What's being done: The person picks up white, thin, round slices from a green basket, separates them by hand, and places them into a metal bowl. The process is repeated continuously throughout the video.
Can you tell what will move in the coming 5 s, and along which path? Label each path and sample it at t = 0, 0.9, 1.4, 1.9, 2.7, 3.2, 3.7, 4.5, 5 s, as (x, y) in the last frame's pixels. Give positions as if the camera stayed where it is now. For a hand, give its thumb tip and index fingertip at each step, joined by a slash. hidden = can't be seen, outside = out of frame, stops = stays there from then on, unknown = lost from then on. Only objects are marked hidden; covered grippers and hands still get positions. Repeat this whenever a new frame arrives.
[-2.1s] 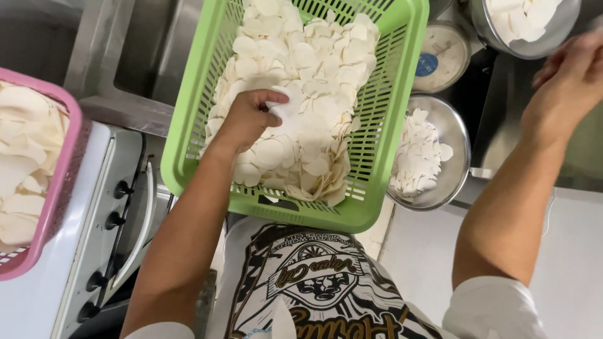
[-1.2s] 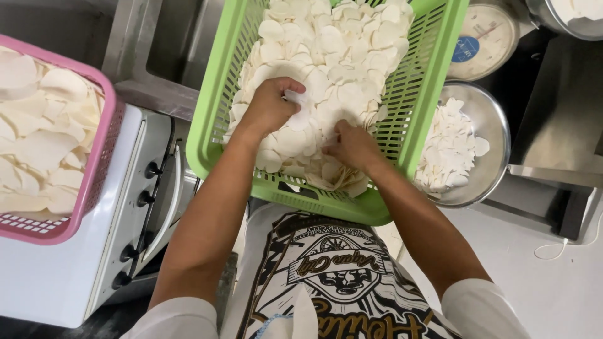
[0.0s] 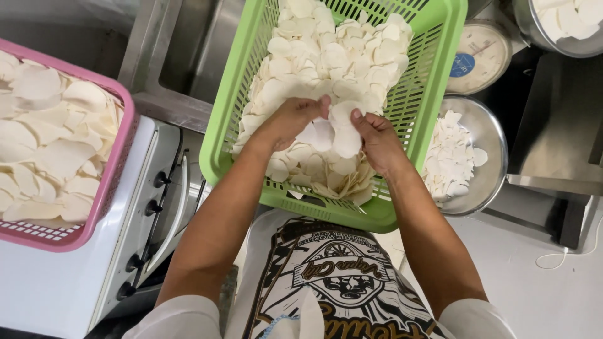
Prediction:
thin white round slice: (318, 134) (324, 127) (579, 15) hidden hidden hidden hidden hidden hidden
small bunch of white slices: (345, 128) (369, 114) outside hidden hidden hidden hidden hidden hidden
bunch of white slices: hidden hidden hidden hidden (327, 121) (332, 117) (325, 126) (322, 125) (315, 108)
small bunch of white slices: hidden hidden hidden hidden hidden (364, 120) (357, 125) (359, 110) (350, 139)
left hand: (327, 102)/(326, 111) (332, 120)/(334, 104) outside (363, 52)/(359, 46) (316, 110)/(306, 97) (321, 105)/(320, 100) (329, 121)/(328, 106) (333, 132)/(327, 111) (320, 99)/(316, 89)
right hand: (347, 107)/(342, 125) (371, 109)/(368, 121) outside (502, 80)/(499, 78) (339, 131)/(343, 106) (354, 113)/(358, 106) (358, 113)/(357, 109) (357, 115)/(357, 114) (354, 117)/(345, 126)

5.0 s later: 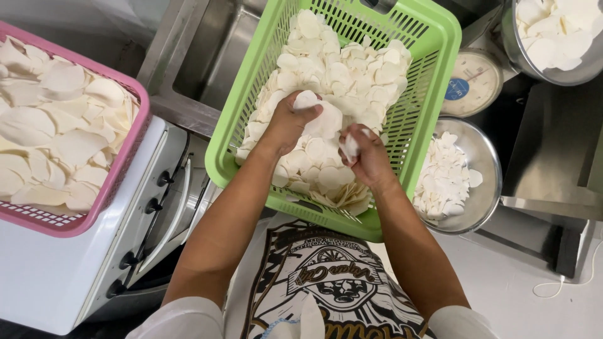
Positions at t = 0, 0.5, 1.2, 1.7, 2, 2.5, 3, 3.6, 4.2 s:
bunch of white slices: (318, 116) (320, 120) (326, 118) (356, 127) (358, 130) (353, 138) (341, 140) (344, 138) (370, 134)
small bunch of white slices: (351, 146) (344, 144) (456, 85) hidden hidden hidden hidden hidden hidden
thin white round slice: hidden hidden hidden hidden hidden hidden (376, 133) (390, 134) (454, 153)
left hand: (324, 108)/(321, 98) (334, 118)/(322, 103) (326, 126)/(319, 103) (365, 120)/(359, 113) (366, 132)/(364, 122) (363, 141)/(361, 128) (352, 139)/(350, 131) (346, 134)/(348, 130) (370, 128)/(369, 125)
right hand: (354, 126)/(346, 134) (317, 144)/(327, 143) (470, 77)/(469, 76) (389, 130)/(395, 111) (370, 141)/(372, 133) (364, 137)/(367, 135) (366, 133)/(365, 138) (386, 140)/(382, 148) (434, 156)/(443, 147)

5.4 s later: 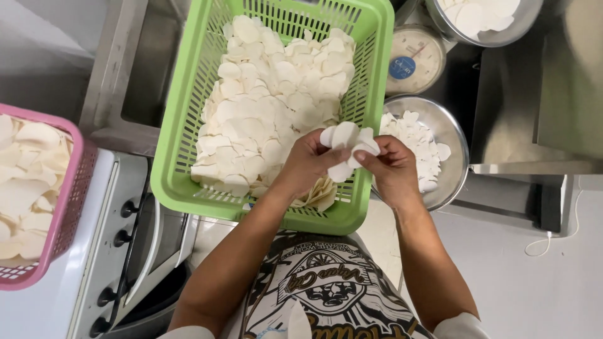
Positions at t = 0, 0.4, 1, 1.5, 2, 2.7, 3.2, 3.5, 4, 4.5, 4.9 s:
bunch of white slices: (341, 147) (327, 147) (302, 143) (310, 139) (318, 142) (307, 141) (303, 154) (305, 153) (307, 126) (332, 99) (415, 45)
broken white slice: (366, 146) (349, 149) (415, 136) (462, 146) hidden hidden hidden hidden hidden hidden hidden
thin white round slice: hidden hidden hidden hidden (346, 147) (392, 68) hidden hidden hidden hidden hidden
small stack of white slices: hidden hidden hidden hidden hidden hidden (343, 130) (330, 153) (330, 147) (359, 121) (484, 14)
left hand: (350, 149)/(346, 139) (338, 156)/(331, 140) (312, 147)/(302, 133) (321, 146)/(311, 132) (324, 140)/(323, 138) (307, 130)/(306, 135) (303, 149)/(300, 134) (316, 140)/(308, 132) (312, 125)/(312, 114) (333, 93)/(333, 85) (418, 41)/(417, 26)
right hand: (357, 152)/(364, 145) (351, 143)/(353, 141) (417, 130)/(427, 128) (447, 140)/(459, 141) (345, 142)/(346, 138) (388, 76)/(394, 52) (338, 133)/(341, 124) (324, 151)/(326, 145) (325, 147)/(330, 142) (355, 120)/(365, 113) (485, 46)/(490, 41)

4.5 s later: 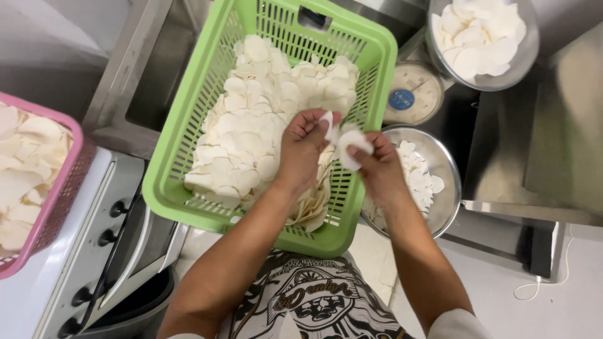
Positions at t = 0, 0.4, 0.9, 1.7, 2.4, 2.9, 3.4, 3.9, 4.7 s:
bunch of white slices: (328, 125) (410, 83) hidden hidden hidden hidden hidden hidden hidden
small stack of white slices: (353, 148) (478, 61) hidden hidden hidden hidden hidden hidden hidden
bunch of white slices: hidden hidden hidden (263, 163) (269, 160) (253, 155) (251, 160) (279, 144) (437, 94)
thin white round slice: hidden hidden hidden hidden (295, 137) (288, 146) (285, 160) (350, 133) hidden
left hand: (329, 119)/(329, 112) (412, 81)/(414, 66) unknown
right hand: (348, 147)/(359, 141) (479, 90)/(484, 86) (411, 177)/(412, 172) (260, 177)/(274, 158) (296, 147)/(295, 141) (275, 166)/(285, 154) (289, 158)/(290, 150) (359, 124)/(367, 118) (453, 89)/(460, 84)

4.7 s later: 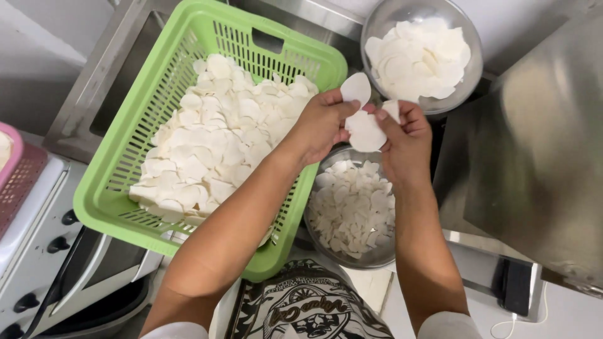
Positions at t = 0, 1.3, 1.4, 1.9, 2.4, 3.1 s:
small bunch of white slices: hidden hidden hidden hidden (247, 201) (222, 174)
left hand: (360, 100)/(367, 97) (203, 117)/(205, 112) (179, 134)/(183, 129) (177, 160)/(181, 152) (202, 179)/(211, 165) (196, 159)/(223, 163)
right hand: (379, 113)/(387, 108) (242, 193)/(245, 173) (236, 212)/(238, 193) (265, 225)/(247, 217) (256, 210)/(249, 201) (229, 175)/(227, 175)

